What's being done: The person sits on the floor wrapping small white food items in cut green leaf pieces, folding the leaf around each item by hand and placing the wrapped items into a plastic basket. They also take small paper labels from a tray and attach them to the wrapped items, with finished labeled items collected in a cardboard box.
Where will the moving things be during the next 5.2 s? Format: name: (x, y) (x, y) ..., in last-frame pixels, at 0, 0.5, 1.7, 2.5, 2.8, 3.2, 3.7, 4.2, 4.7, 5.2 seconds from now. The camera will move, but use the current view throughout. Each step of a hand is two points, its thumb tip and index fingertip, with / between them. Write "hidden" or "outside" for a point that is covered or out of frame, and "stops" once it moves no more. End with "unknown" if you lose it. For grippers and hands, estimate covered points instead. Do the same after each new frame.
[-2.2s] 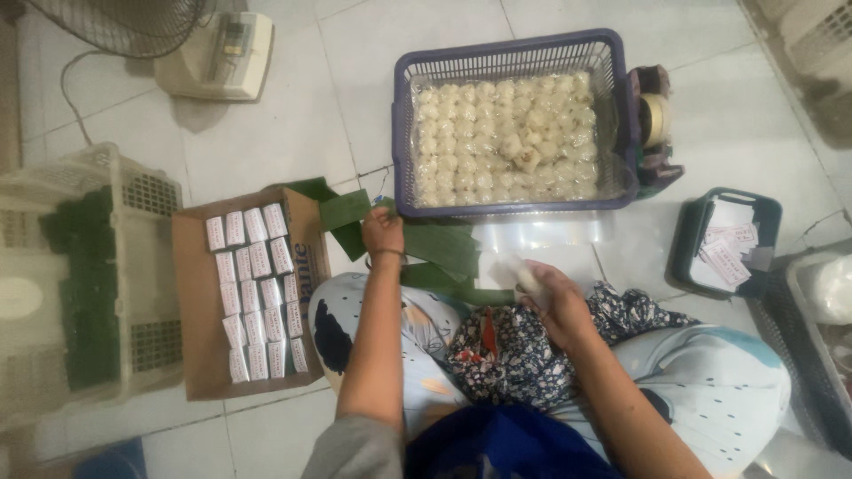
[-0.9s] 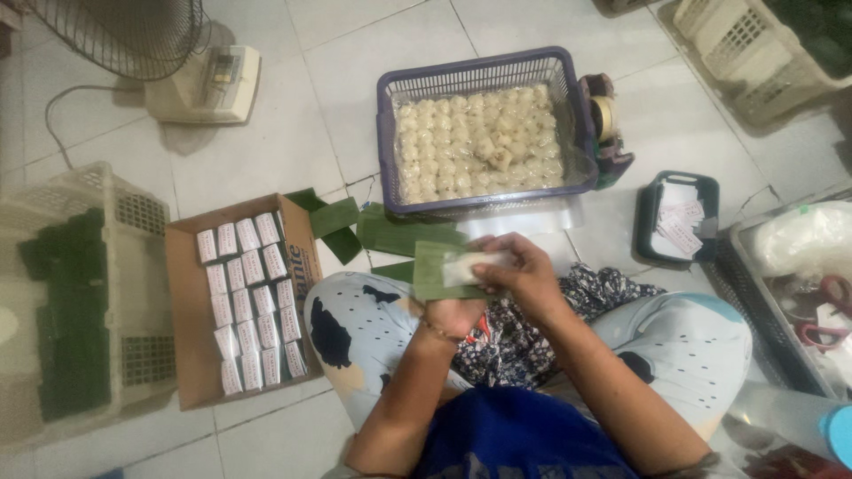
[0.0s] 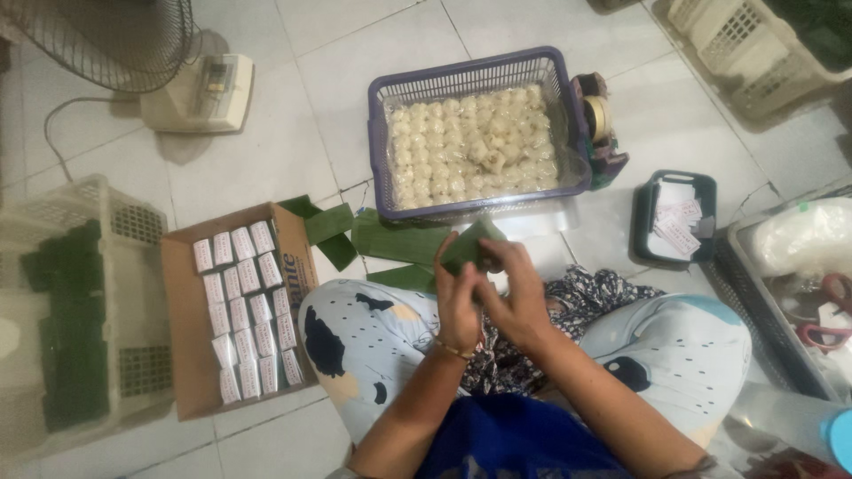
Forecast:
green leaf wrapper: (473, 247) (479, 256) (525, 249) (484, 258) (483, 257) (473, 273) (476, 285) (477, 288) (466, 276) (459, 278)
clear plastic wrapping sheet: hidden hidden (493, 252) (472, 259) (483, 257) (473, 273) (476, 285) (477, 288) (466, 276) (459, 278)
small printed paper label: hidden hidden hidden hidden hidden hidden hidden hidden (660, 208) (482, 272)
left hand: (468, 268)/(462, 233) (479, 263)/(459, 233) (456, 247)/(456, 244) (441, 248)/(459, 251) (483, 258)/(474, 236) (482, 275)/(469, 255) (482, 281)/(476, 257) (483, 282)/(478, 257) (477, 272)/(462, 243) (475, 277)/(456, 240)
right hand: (474, 276)/(487, 237) (492, 271)/(497, 252) (525, 252)/(536, 236) (496, 261)/(503, 249) (502, 259)/(502, 248) (503, 274)/(500, 266) (670, 239)/(674, 244) (657, 241)/(667, 246) (665, 207)/(659, 207) (493, 273)/(494, 258)

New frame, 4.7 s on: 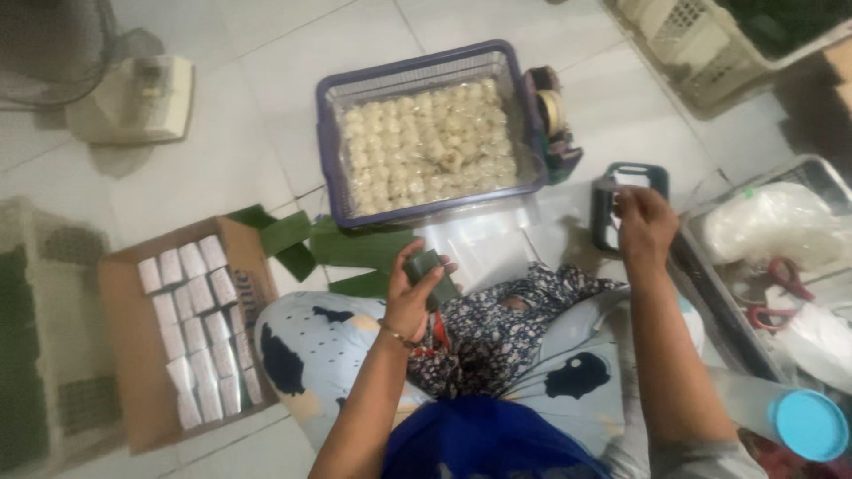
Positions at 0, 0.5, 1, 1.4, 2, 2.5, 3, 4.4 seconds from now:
green leaf wrapper: (430, 277) (422, 280) (417, 282) (446, 282) (462, 287) (464, 282) (456, 257) (235, 285)
clear plastic wrapping sheet: (430, 277) (422, 280) (417, 282) (446, 282) (462, 287) (464, 282) (456, 257) (235, 285)
small printed paper label: (616, 197) (444, 273) (424, 267) hidden hidden hidden hidden hidden
left hand: (440, 272)/(424, 243) (437, 278)/(417, 241) (424, 272)/(412, 246) (429, 272)/(434, 259) (444, 272)/(448, 272) (446, 267)/(445, 268) (458, 268)/(450, 260) (256, 289)/(236, 293)
right hand: (621, 196)/(616, 196) (455, 273)/(455, 258) (430, 310)/(435, 269) (457, 280)/(452, 246) (574, 151)/(573, 152) (572, 175)/(570, 174) (562, 170)/(563, 169) (424, 280)/(423, 232)

